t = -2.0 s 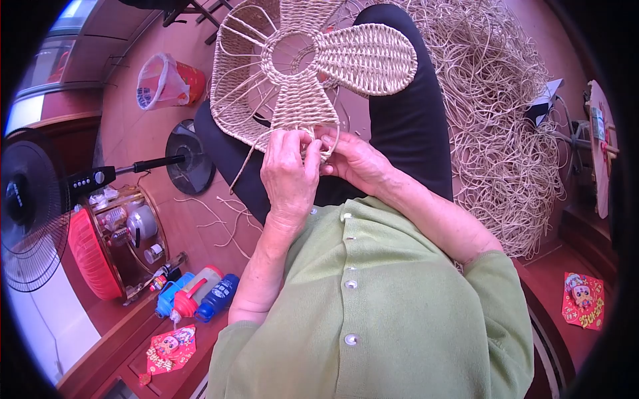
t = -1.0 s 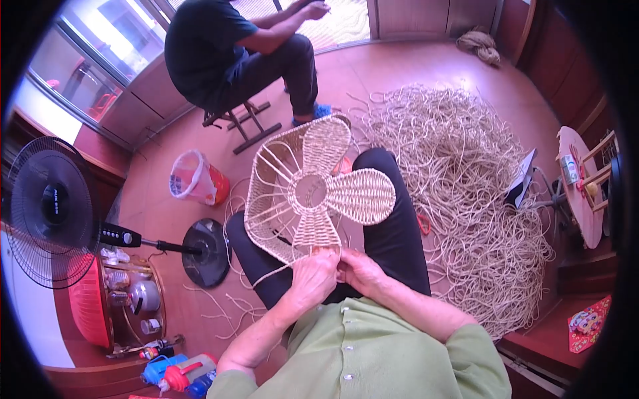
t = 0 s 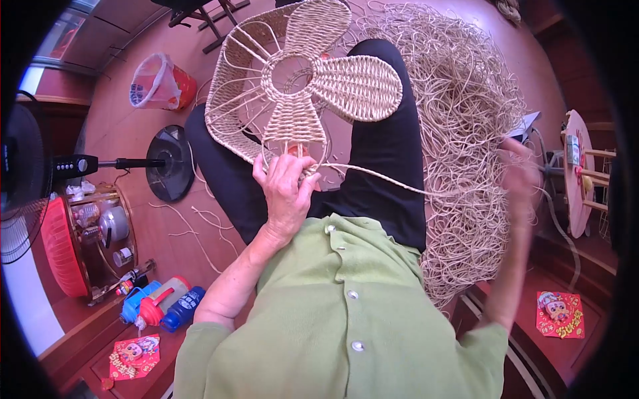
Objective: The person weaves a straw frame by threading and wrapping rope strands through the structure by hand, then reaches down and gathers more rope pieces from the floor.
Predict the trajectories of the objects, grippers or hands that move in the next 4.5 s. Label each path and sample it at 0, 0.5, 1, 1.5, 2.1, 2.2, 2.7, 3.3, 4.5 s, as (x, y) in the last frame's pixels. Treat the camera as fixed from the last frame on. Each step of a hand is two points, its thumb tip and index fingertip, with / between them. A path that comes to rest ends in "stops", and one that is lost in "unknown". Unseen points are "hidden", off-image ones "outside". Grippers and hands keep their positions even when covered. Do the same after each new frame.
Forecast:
long straw rope strand: (409, 188) (381, 102) (356, 108) (371, 154) (420, 159) (418, 149) (368, 143) (359, 149) (222, 167)
left hand: (317, 174)/(311, 165) (319, 172)/(310, 168) (319, 167)/(314, 164) (320, 171)/(316, 167) (322, 163)/(318, 158) (319, 161)/(316, 157) (299, 145)/(299, 141) (288, 155)/(288, 149) (139, 183)/(135, 173)
right hand: (516, 169)/(518, 151) (305, 147)/(305, 140) (335, 166)/(332, 160) (417, 141)/(410, 137) (598, 156)/(603, 154) (551, 135)/(553, 127) (316, 143)/(302, 142) (290, 154)/(283, 155) (295, 149)/(289, 152)

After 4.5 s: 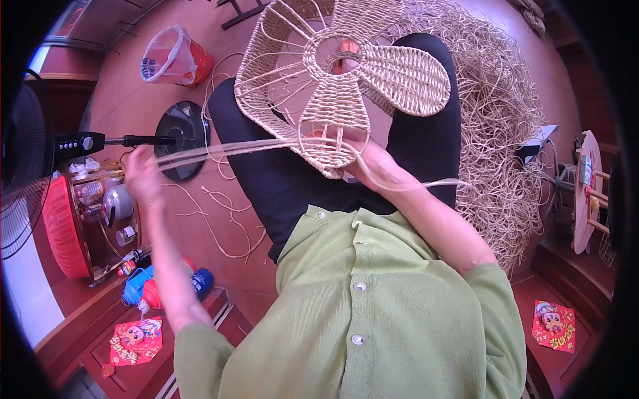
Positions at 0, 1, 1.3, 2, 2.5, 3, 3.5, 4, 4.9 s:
woven straw basket frame with petal pattern: (337, 69) (335, 70) (337, 72) (337, 65) (323, 66) (334, 67) (335, 66) (334, 67) (341, 67)
long straw rope strand: (245, 148) (285, 153) (296, 142) (242, 152) (275, 119) (271, 150) (207, 185) (267, 151) (257, 146)
left hand: (151, 162)/(147, 151) (274, 156)/(270, 154) (299, 146)/(294, 141) (304, 139)/(292, 122) (285, 137)/(275, 107) (260, 155)/(252, 143) (119, 235)/(116, 230) (245, 141)/(248, 138) (324, 138)/(331, 125)
right hand: (333, 136)/(324, 138) (343, 172)/(347, 152) (321, 166)/(327, 136) (371, 149)/(371, 144) (324, 139)/(319, 137) (336, 139)/(328, 144) (343, 137)/(332, 139) (332, 136)/(322, 135) (339, 141)/(324, 138)

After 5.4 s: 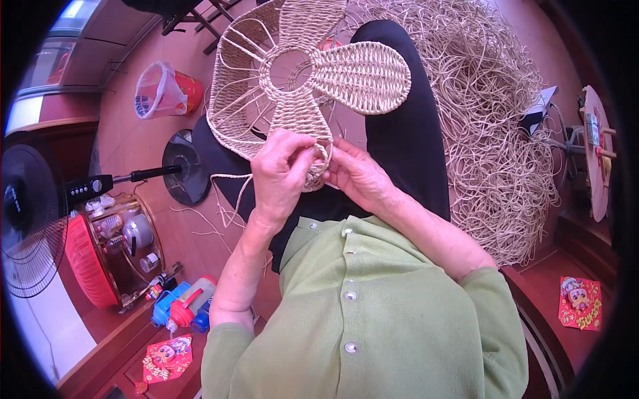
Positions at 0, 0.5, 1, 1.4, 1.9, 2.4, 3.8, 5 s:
long straw rope strand: (235, 177) (318, 156) (402, 154) (360, 165) (388, 85) (371, 114) (380, 126) (367, 136)
left hand: (309, 149)/(311, 141) (280, 147)/(283, 132) (275, 182)/(268, 160) (318, 188)/(291, 166) (327, 166)/(318, 159) (329, 167)/(326, 157) (310, 153)/(310, 148) (278, 153)/(266, 140)
right hand: (329, 149)/(315, 143) (341, 150)/(330, 150) (549, 145)/(558, 133) (377, 173)/(381, 170) (318, 154)/(315, 144) (335, 155)/(326, 158) (319, 146)/(309, 145) (298, 151)/(290, 148)

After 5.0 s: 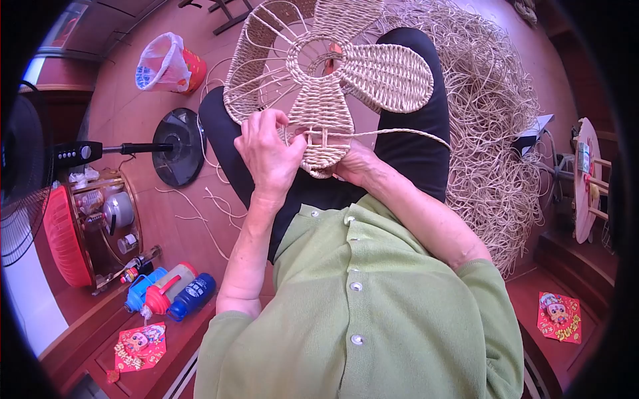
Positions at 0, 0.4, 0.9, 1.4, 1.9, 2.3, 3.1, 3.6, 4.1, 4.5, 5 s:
long straw rope strand: (384, 131) (384, 144) (244, 142) (224, 158) (259, 139) (314, 147) (283, 179) (193, 193) (280, 168) (299, 167) (319, 141)
left hand: (294, 135)/(284, 119) (279, 133)/(266, 87) (170, 145)/(162, 122) (178, 158)/(160, 145) (256, 125)/(251, 114) (290, 141)/(288, 137) (269, 142)/(253, 125) (80, 242)/(82, 245) (271, 180)/(268, 177) (274, 148)/(284, 150) (316, 141)/(317, 123)
right hand: (315, 136)/(305, 132) (297, 130)/(290, 122) (319, 130)/(310, 130) (358, 154)/(353, 149) (291, 133)/(294, 125) (333, 118)/(334, 107) (353, 174)/(356, 168) (358, 165)/(351, 173) (337, 134)/(320, 134) (330, 139)/(313, 139) (330, 145)/(316, 137)

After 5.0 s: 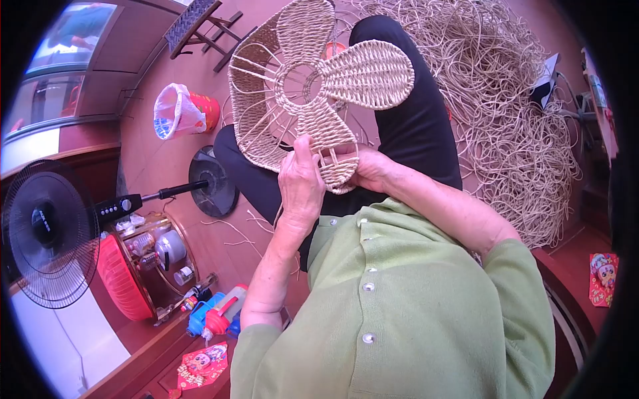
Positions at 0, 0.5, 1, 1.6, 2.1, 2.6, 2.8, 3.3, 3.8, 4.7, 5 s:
long straw rope strand: (316, 157) (332, 154) (280, 194) (363, 153) (425, 139) (381, 151) (381, 148) (411, 97) (389, 106) (390, 127) (487, 120)
left hand: (314, 157)/(309, 141) (319, 160)/(323, 149) (348, 165)/(355, 142) (286, 177)/(271, 159) (305, 175)/(302, 169) (309, 182)/(308, 175) (337, 178)/(322, 164) (358, 163)/(351, 157) (359, 163)/(356, 156) (352, 163)/(342, 154) (369, 148)/(363, 146)
right hand: (326, 157)/(316, 152) (337, 154)/(323, 152) (356, 143)/(342, 147) (406, 119)/(406, 137) (552, 109)/(556, 94) (400, 150)/(413, 148) (398, 145)/(414, 142) (329, 138)/(333, 129) (364, 151)/(351, 154) (407, 129)/(402, 132) unknown

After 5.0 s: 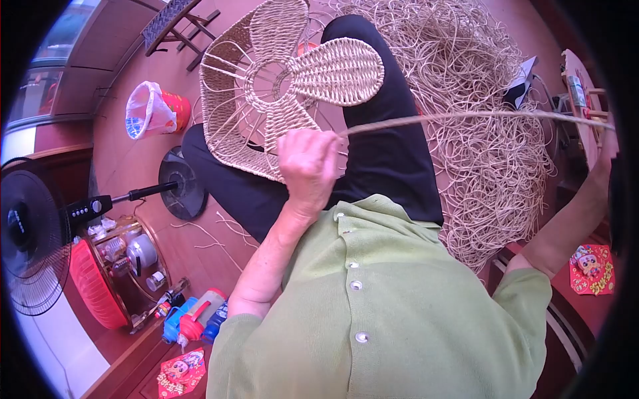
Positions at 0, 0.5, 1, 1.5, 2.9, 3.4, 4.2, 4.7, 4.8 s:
woven straw basket frame with petal pattern: (274, 93) (274, 94) (273, 95) (273, 95) (273, 94) (275, 94) (271, 92) (260, 97) (259, 98)
long straw rope strand: (459, 115) (365, 163) (364, 132) (356, 126) (348, 136) (354, 147) (347, 152) (206, 202) (184, 202)
left hand: (339, 144)/(333, 141) (306, 147)/(300, 145) (310, 149)/(309, 131) (284, 155)/(282, 149) (281, 156)/(276, 154) (262, 152)/(251, 137) (248, 162)/(243, 147) (99, 242)/(107, 237) (69, 252)/(77, 244)

